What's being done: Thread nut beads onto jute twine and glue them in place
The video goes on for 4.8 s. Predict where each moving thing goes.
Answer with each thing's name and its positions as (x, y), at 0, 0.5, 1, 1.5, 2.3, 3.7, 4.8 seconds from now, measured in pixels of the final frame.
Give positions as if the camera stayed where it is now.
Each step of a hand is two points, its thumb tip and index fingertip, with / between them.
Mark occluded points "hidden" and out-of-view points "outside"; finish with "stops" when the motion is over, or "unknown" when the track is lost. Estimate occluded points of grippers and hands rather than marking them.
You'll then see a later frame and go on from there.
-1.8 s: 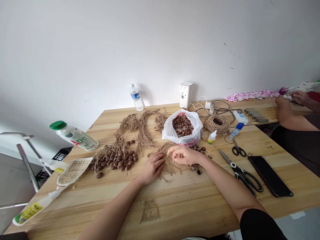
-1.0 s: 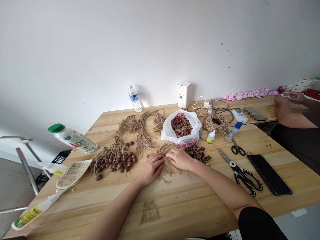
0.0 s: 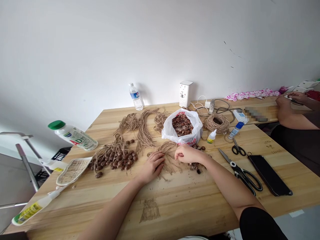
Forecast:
left hand: (162, 164)/(167, 159) (161, 161)/(165, 159) (169, 168)/(170, 166) (158, 160)/(160, 163) (160, 167)/(162, 167) (93, 151)/(97, 156) (168, 166)/(170, 169)
right hand: (181, 157)/(177, 161) (177, 155)/(173, 155) (168, 162)/(165, 162) (170, 160)/(167, 162) (172, 160)/(167, 162) (173, 161)/(172, 164) (171, 163)/(170, 165)

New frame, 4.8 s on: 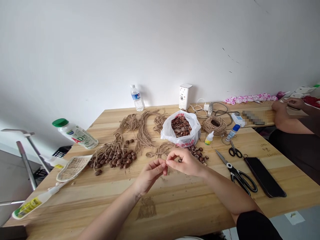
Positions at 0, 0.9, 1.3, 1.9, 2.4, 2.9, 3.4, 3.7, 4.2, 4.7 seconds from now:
left hand: (166, 164)/(167, 167) (167, 169)/(164, 170) (166, 168)/(164, 169) (165, 167)/(165, 168) (165, 166)/(165, 166) (158, 156)/(162, 160) (153, 155)/(155, 154) stops
right hand: (168, 162)/(168, 163) (165, 167)/(165, 169) (165, 170)/(165, 171) (166, 166)/(165, 169) (164, 169)/(161, 165) (180, 140)/(179, 145) (157, 174)/(154, 161) (158, 173)/(155, 161) (157, 177)/(153, 164) (165, 179)/(165, 179)

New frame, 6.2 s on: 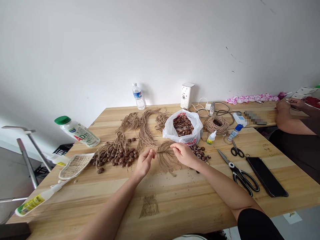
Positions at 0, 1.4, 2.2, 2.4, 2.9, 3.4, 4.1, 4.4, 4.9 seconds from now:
left hand: (154, 150)/(155, 158) (159, 155)/(169, 154) (168, 168)/(170, 159) (175, 190)/(180, 176) (176, 194)/(174, 203) (165, 202)/(166, 212) (163, 204)/(170, 209) (171, 194)/(174, 198) (181, 178)/(182, 172)
right hand: (175, 148)/(170, 148) (174, 160)/(173, 163) (210, 132)/(209, 134) (225, 135)/(222, 136) (198, 158)/(193, 153) (200, 158)/(194, 153) (189, 156)/(188, 153) (189, 155)/(187, 153) (183, 175)/(177, 174)

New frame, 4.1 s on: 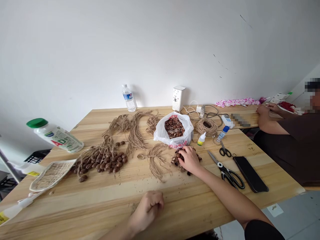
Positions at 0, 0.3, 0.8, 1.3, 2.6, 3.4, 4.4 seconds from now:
hollow brown nut bead: hidden hidden (170, 178) (168, 183) (173, 187) (170, 182) (170, 184)
small white glue bottle with yellow label: (202, 139) (202, 139) (202, 139) (202, 139) (202, 139) (193, 151) (173, 170)
left hand: (153, 209)/(160, 214) (161, 198)/(164, 202) (172, 181)/(172, 175) (170, 187)/(172, 178) (173, 192)/(175, 183) (169, 184)/(173, 178) (168, 183)/(171, 182)
right hand: (180, 157)/(179, 155) (180, 157)/(178, 155) (173, 178)/(168, 177) (170, 183)/(171, 183) (214, 159)/(213, 157) (192, 156)/(191, 147) (168, 181)/(168, 168)

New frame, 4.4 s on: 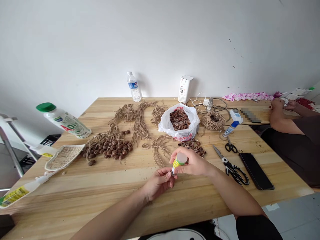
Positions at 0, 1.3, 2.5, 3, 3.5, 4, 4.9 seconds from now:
small white glue bottle with yellow label: (178, 162) (180, 153) (179, 157) (178, 153) stops
right hand: (173, 172)/(173, 159) (176, 149)/(178, 146) (175, 162)/(175, 156) (174, 154)/(174, 153) (177, 147)/(176, 147) stops

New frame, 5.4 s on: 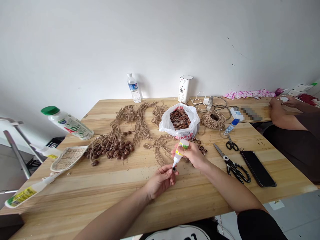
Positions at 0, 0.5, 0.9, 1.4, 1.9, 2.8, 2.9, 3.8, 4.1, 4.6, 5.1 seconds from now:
right hand: (177, 147)/(176, 148) (177, 148)/(177, 148) (177, 149)/(176, 147) (176, 151)/(176, 151) (175, 152)/(175, 151) (174, 155)/(174, 153) (175, 154)/(174, 153) (176, 156)/(174, 154) (176, 157)/(174, 154) (175, 160)/(174, 157) (175, 160)/(174, 156)

